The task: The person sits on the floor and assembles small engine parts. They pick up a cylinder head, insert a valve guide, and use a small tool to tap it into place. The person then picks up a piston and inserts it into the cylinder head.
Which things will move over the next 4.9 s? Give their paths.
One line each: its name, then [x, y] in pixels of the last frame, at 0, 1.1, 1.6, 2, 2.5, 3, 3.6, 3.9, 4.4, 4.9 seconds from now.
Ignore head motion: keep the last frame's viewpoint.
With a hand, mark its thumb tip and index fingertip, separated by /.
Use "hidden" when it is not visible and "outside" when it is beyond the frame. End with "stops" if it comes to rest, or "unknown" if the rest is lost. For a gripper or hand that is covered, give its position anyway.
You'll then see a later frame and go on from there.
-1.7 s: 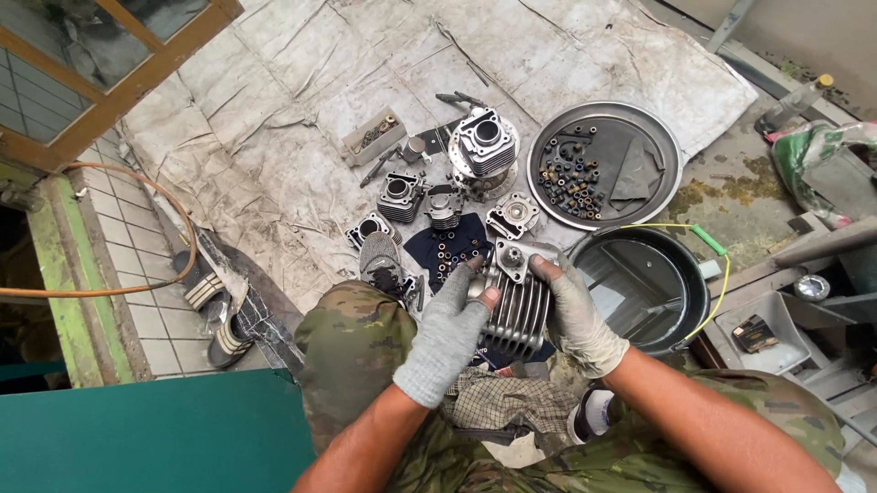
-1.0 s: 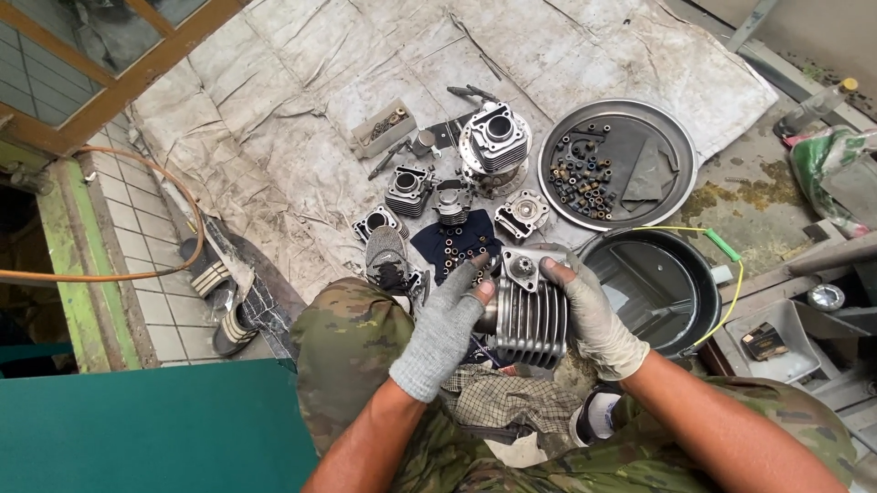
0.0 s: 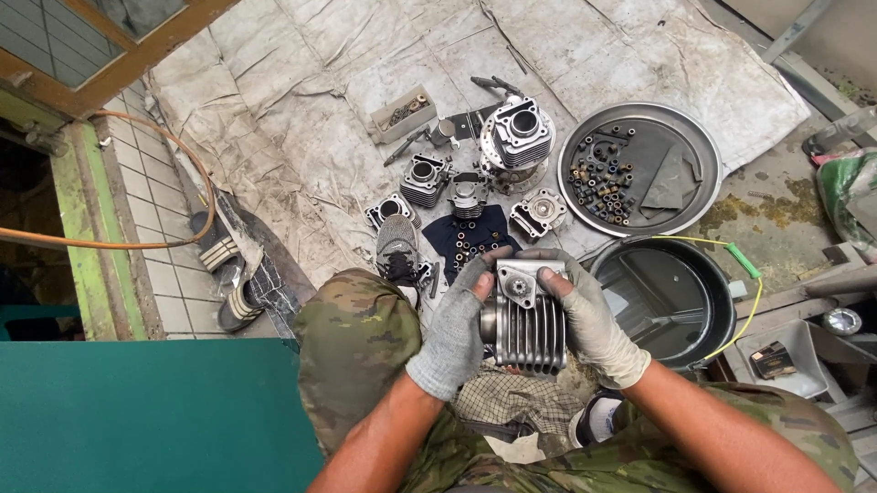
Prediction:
finned metal engine cylinder: [528, 316] [526, 325] [518, 330] [508, 331] [489, 329] [482, 331] [476, 326] [475, 327] [469, 325] [461, 312]
left hand: [493, 278]/[512, 249] [496, 298]/[501, 270] [503, 317]/[495, 276] [483, 317]/[482, 281] [474, 315]/[468, 280] [476, 317]/[464, 277] [500, 324]/[472, 283] [500, 325]/[470, 285] [494, 318]/[469, 282] [462, 311]/[441, 276]
right hand: [538, 271]/[525, 251] [526, 275]/[506, 272] [527, 280]/[505, 278] [524, 280]/[506, 265] [492, 335]/[489, 295] [490, 329]/[484, 294] [491, 336]/[482, 295] [491, 337]/[482, 295] [480, 335]/[477, 296] [536, 255]/[540, 218]

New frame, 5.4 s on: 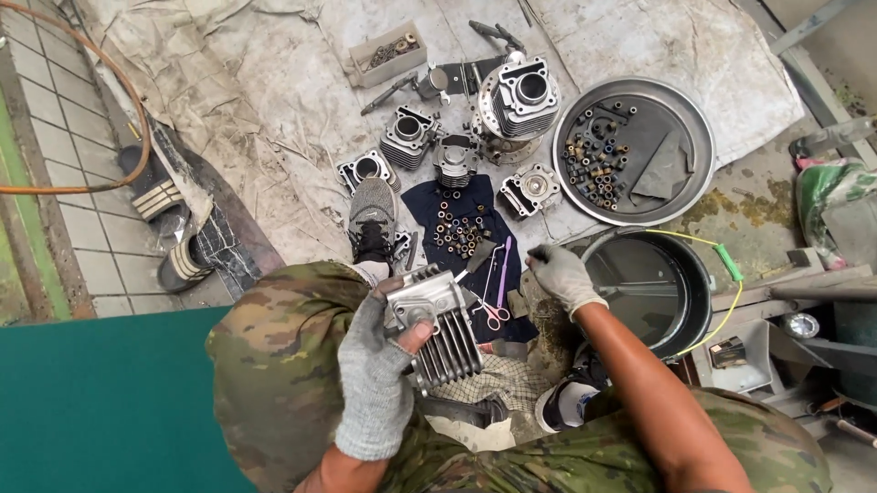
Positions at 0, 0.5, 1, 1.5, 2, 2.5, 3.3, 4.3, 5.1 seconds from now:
finned metal engine cylinder: [433, 329] [447, 326] [453, 307] [447, 313] [453, 339] [497, 374] [495, 377] [482, 367] [481, 355]
small metal bolt: hidden hidden hidden hidden [531, 220] [512, 349] [497, 346] [483, 348] hidden
left hand: [428, 327]/[402, 282] [447, 321]/[419, 282] [461, 316]/[434, 290] [452, 320]/[429, 284] [463, 337]/[439, 294] [520, 374]/[498, 328] [529, 388]/[505, 333] [500, 370]/[493, 325] [492, 356]/[483, 314]
right hand: [526, 259]/[529, 255] [507, 273]/[510, 274] [493, 266]/[497, 265] [492, 271]/[494, 267] [525, 221]/[527, 217] [520, 362]/[508, 340] [514, 364]/[499, 344] [490, 362]/[486, 334] [478, 352]/[478, 327]

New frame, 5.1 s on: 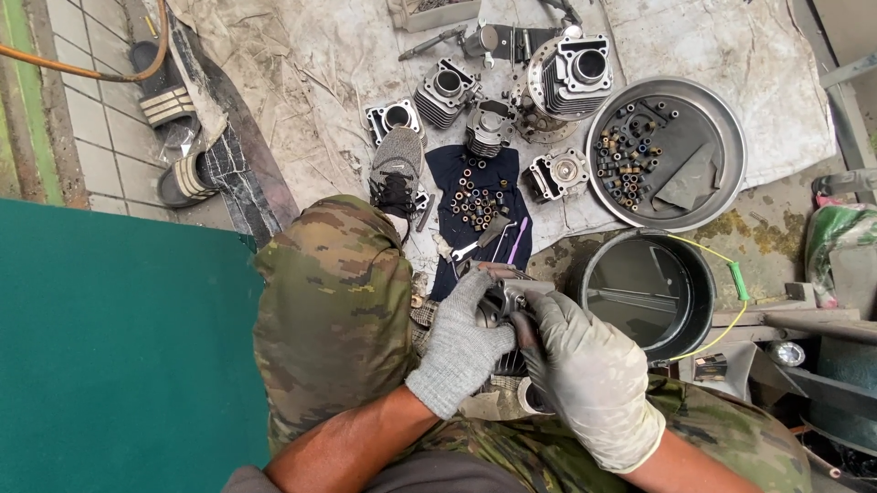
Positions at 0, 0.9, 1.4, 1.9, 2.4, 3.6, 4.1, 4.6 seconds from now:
left hand: [519, 325]/[518, 282] [506, 330]/[515, 277] [506, 327]/[512, 274] [513, 326]/[516, 277] [515, 327]/[518, 279] [511, 311]/[509, 276] stops

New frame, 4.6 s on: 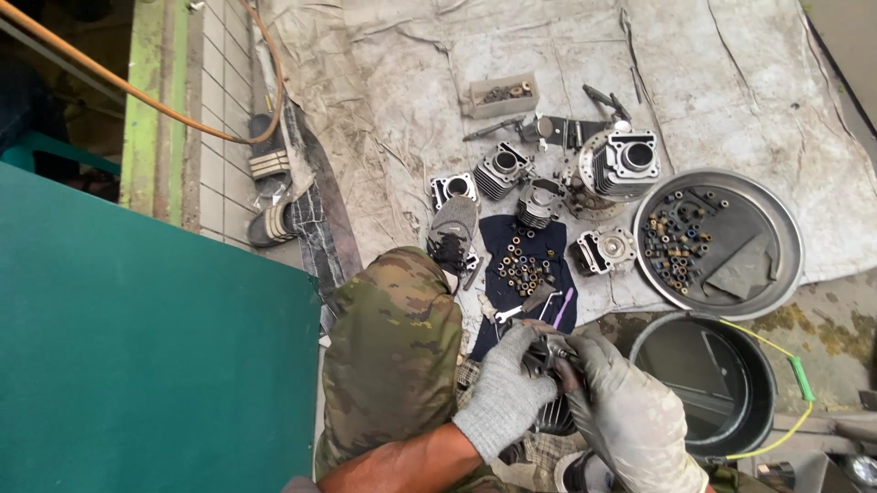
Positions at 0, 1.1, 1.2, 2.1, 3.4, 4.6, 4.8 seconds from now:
left hand: [551, 365]/[554, 335] [550, 346]/[547, 336] [554, 352]/[550, 335] [567, 384]/[564, 341] [565, 386]/[563, 346] stops
right hand: [557, 369]/[567, 343] [555, 366]/[578, 357] [558, 369]/[570, 342] [562, 369]/[570, 349] [557, 365]/[577, 363] [560, 365]/[574, 354] [560, 361]/[577, 360]

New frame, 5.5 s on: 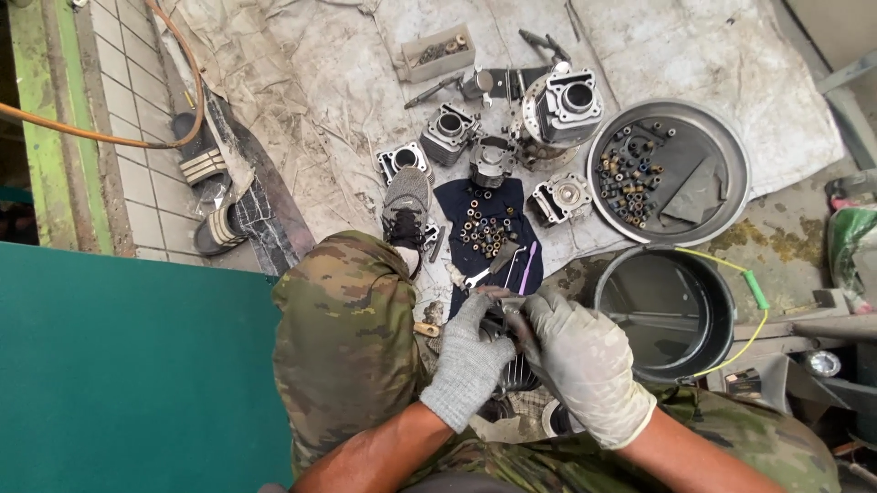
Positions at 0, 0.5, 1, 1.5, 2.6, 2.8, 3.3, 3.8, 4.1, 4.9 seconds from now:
finned metal engine cylinder: [507, 342] [517, 337] [503, 316] [502, 260] [480, 247] [466, 237] [468, 245] [437, 238] [438, 231] [473, 199]
left hand: [523, 338]/[517, 298] [518, 335]/[504, 289] [497, 313]/[474, 260] [498, 277]/[445, 190] [461, 249]/[422, 181] [455, 245]/[413, 180] [448, 256]/[410, 187] [415, 254]/[378, 188] [414, 246]/[379, 186] [453, 198]/[419, 160]
right hand: [512, 312]/[530, 312] [516, 316]/[533, 281] [494, 379]/[524, 271] [497, 326]/[526, 203] [481, 304]/[506, 194] [476, 291]/[491, 198] [479, 302]/[479, 226] [564, 206]/[567, 195] [549, 257]/[552, 251] [517, 264]/[518, 265]

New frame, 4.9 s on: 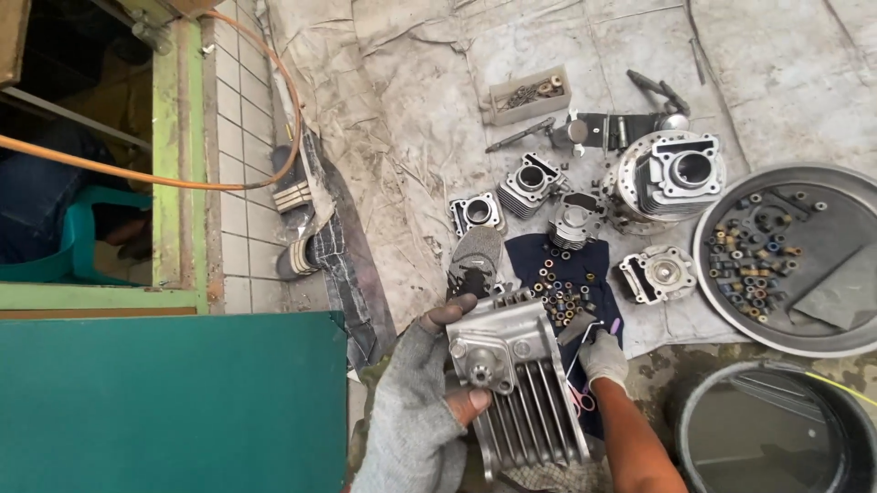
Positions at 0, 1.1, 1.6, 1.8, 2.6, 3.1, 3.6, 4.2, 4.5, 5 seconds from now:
finned metal engine cylinder: [515, 388] [594, 482] [609, 473] [605, 465] [602, 463] [599, 464] [601, 461] stops
left hand: [489, 392]/[461, 315] [579, 487]/[544, 382] [597, 488]/[567, 381] [595, 478]/[564, 379] [596, 476]/[567, 376] [594, 487]/[564, 375] [599, 483]/[568, 377] [598, 477]/[567, 375] [596, 483]/[569, 381] [586, 471]/[568, 380]
right hand: [584, 346]/[585, 344] outside outside outside outside outside [612, 492]/[638, 487] outside outside outside

